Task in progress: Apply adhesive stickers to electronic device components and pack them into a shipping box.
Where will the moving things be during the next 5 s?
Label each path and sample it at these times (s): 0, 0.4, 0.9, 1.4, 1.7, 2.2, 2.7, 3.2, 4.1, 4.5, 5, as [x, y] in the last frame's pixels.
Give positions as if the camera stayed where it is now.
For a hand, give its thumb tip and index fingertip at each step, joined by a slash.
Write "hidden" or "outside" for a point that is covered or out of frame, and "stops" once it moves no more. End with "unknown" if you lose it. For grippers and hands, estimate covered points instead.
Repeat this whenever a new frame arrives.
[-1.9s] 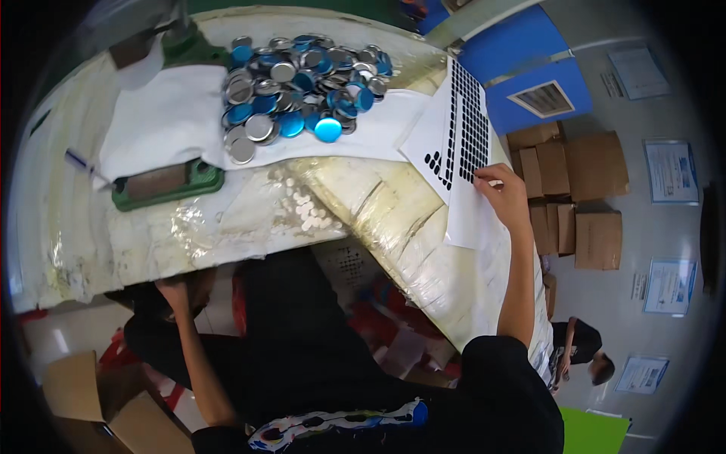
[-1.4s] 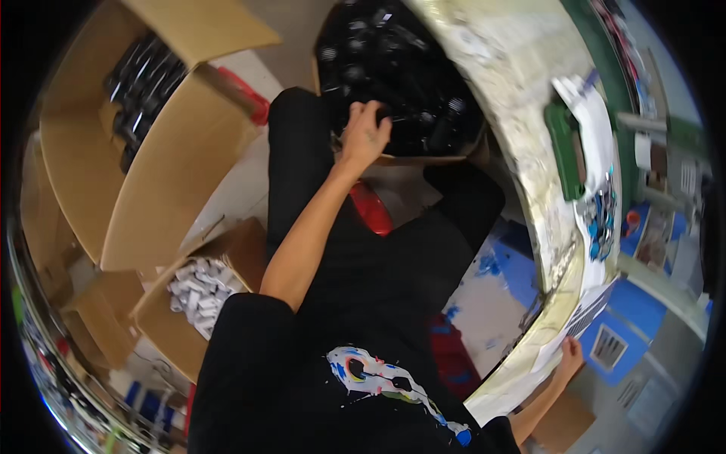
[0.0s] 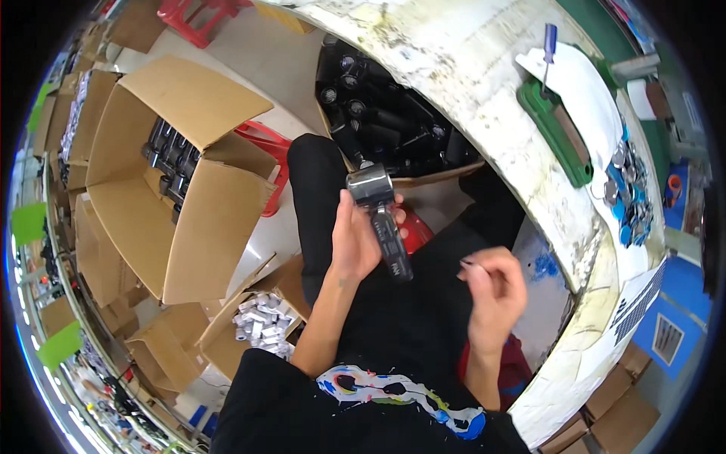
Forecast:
black handheld fan with blue cap: [378, 213] [390, 228] [405, 237] [404, 238] [407, 241] [411, 243] [406, 215] [120, 209] [353, 189] [385, 198] [252, 184]
small black oval sticker: [466, 263] [418, 256] [425, 260] [424, 259] [423, 259] [423, 259] hidden hidden hidden hidden hidden
left hand: [340, 189]/[388, 185] [336, 199]/[405, 192] [367, 196]/[429, 189] [364, 198]/[428, 189] [366, 199]/[432, 190] [375, 195]/[433, 197] [348, 203]/[372, 186] [96, 197]/[109, 190] [367, 237]/[339, 129] [414, 252]/[387, 144] [252, 217]/[225, 130]
right hand: [473, 272]/[480, 269] [423, 260]/[424, 259] [429, 266]/[433, 266] [429, 266]/[434, 266] [429, 266]/[437, 267] [447, 258]/[457, 253] [400, 246]/[408, 221] [336, 198]/[331, 184] [488, 241]/[485, 235] [484, 240]/[482, 236] [484, 229]/[482, 226]

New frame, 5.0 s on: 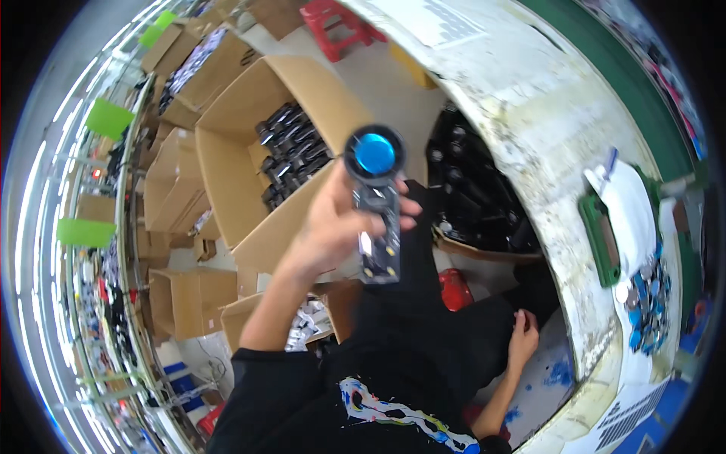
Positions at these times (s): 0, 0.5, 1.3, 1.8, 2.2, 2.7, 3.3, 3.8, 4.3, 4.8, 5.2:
black handheld fan with blue cap: [377, 199] [245, 145] [262, 176] [256, 167] hidden hidden hidden hidden hidden hidden hidden
black handheld fan with blue cap: hidden hidden hidden hidden hidden hidden hidden hidden hidden [482, 138] [458, 158]
left hand: [379, 219]/[377, 152] [249, 138]/[223, 134] [261, 176]/[247, 172] [244, 138]/[243, 142] [418, 211]/[402, 208] [481, 238]/[489, 232] [455, 218]/[459, 201] [460, 211]/[468, 196] [470, 214]/[472, 204] [478, 156]/[455, 144] [450, 150]/[443, 134]
right hand: [522, 311]/[521, 309] [528, 313]/[528, 314] [527, 310]/[531, 315] [524, 334]/[517, 337] [511, 409]/[513, 399] [588, 445]/[593, 441] [597, 442]/[600, 439] [596, 445]/[598, 444] [603, 443]/[604, 443] [604, 452]/outside unknown

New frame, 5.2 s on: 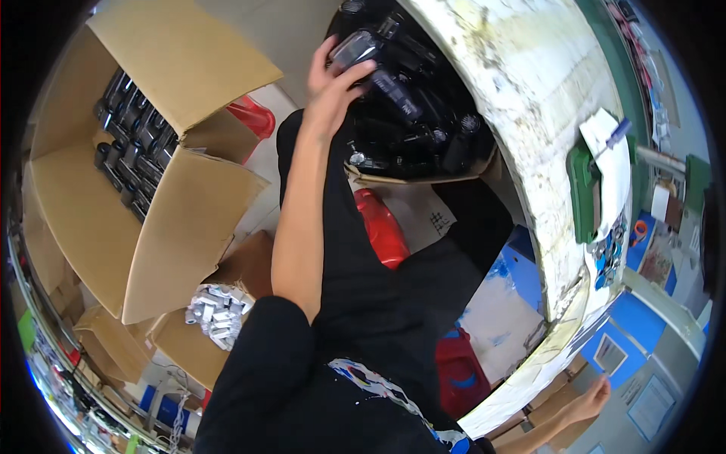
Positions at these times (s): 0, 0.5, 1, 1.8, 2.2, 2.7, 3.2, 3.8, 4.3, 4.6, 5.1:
black handheld fan with blue cap: [377, 73] [374, 196] [471, 275] [496, 290] [493, 294] [469, 289] [221, 345] [84, 134] [96, 133] [96, 136] [101, 131]
small black oval sticker: hidden [444, 292] [445, 273] [451, 281] [449, 284] hidden hidden hidden hidden hidden hidden
left hand: [367, 64]/[351, 42] [334, 162]/[368, 171] [421, 247]/[437, 220] [444, 268]/[452, 230] [442, 273]/[455, 238] [439, 292]/[453, 250] [274, 287]/[269, 200] [90, 127]/[92, 135] [108, 127]/[87, 153] [101, 129]/[85, 146] [105, 131]/[92, 131]
right hand: [600, 379]/[600, 376] [445, 300]/[452, 299] [446, 278]/[448, 277] [451, 289]/[454, 289] [448, 292]/[456, 293] [478, 288]/[488, 292] [463, 254]/[466, 261] [440, 238]/[444, 244] [429, 243]/[432, 245] [424, 240]/[426, 242] [420, 240]/[423, 244]

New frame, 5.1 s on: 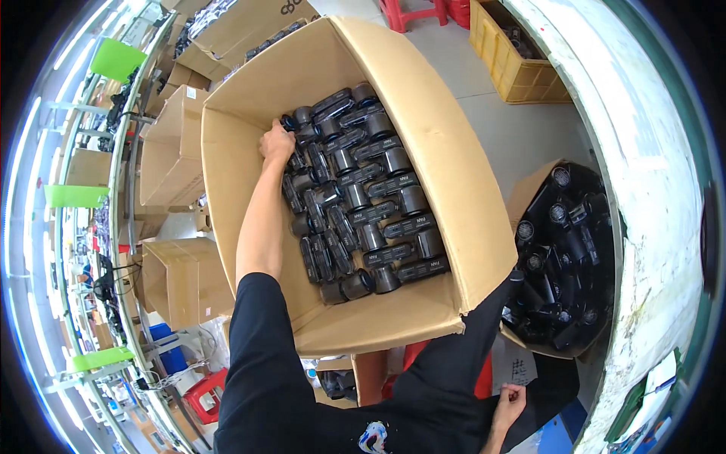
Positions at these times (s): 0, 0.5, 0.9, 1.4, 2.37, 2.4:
left hand: [291, 132]/[276, 121] [294, 134]/[280, 125] [297, 141]/[283, 121] [326, 156]/[300, 140] [363, 152]/[341, 127] [371, 157]/[350, 129]

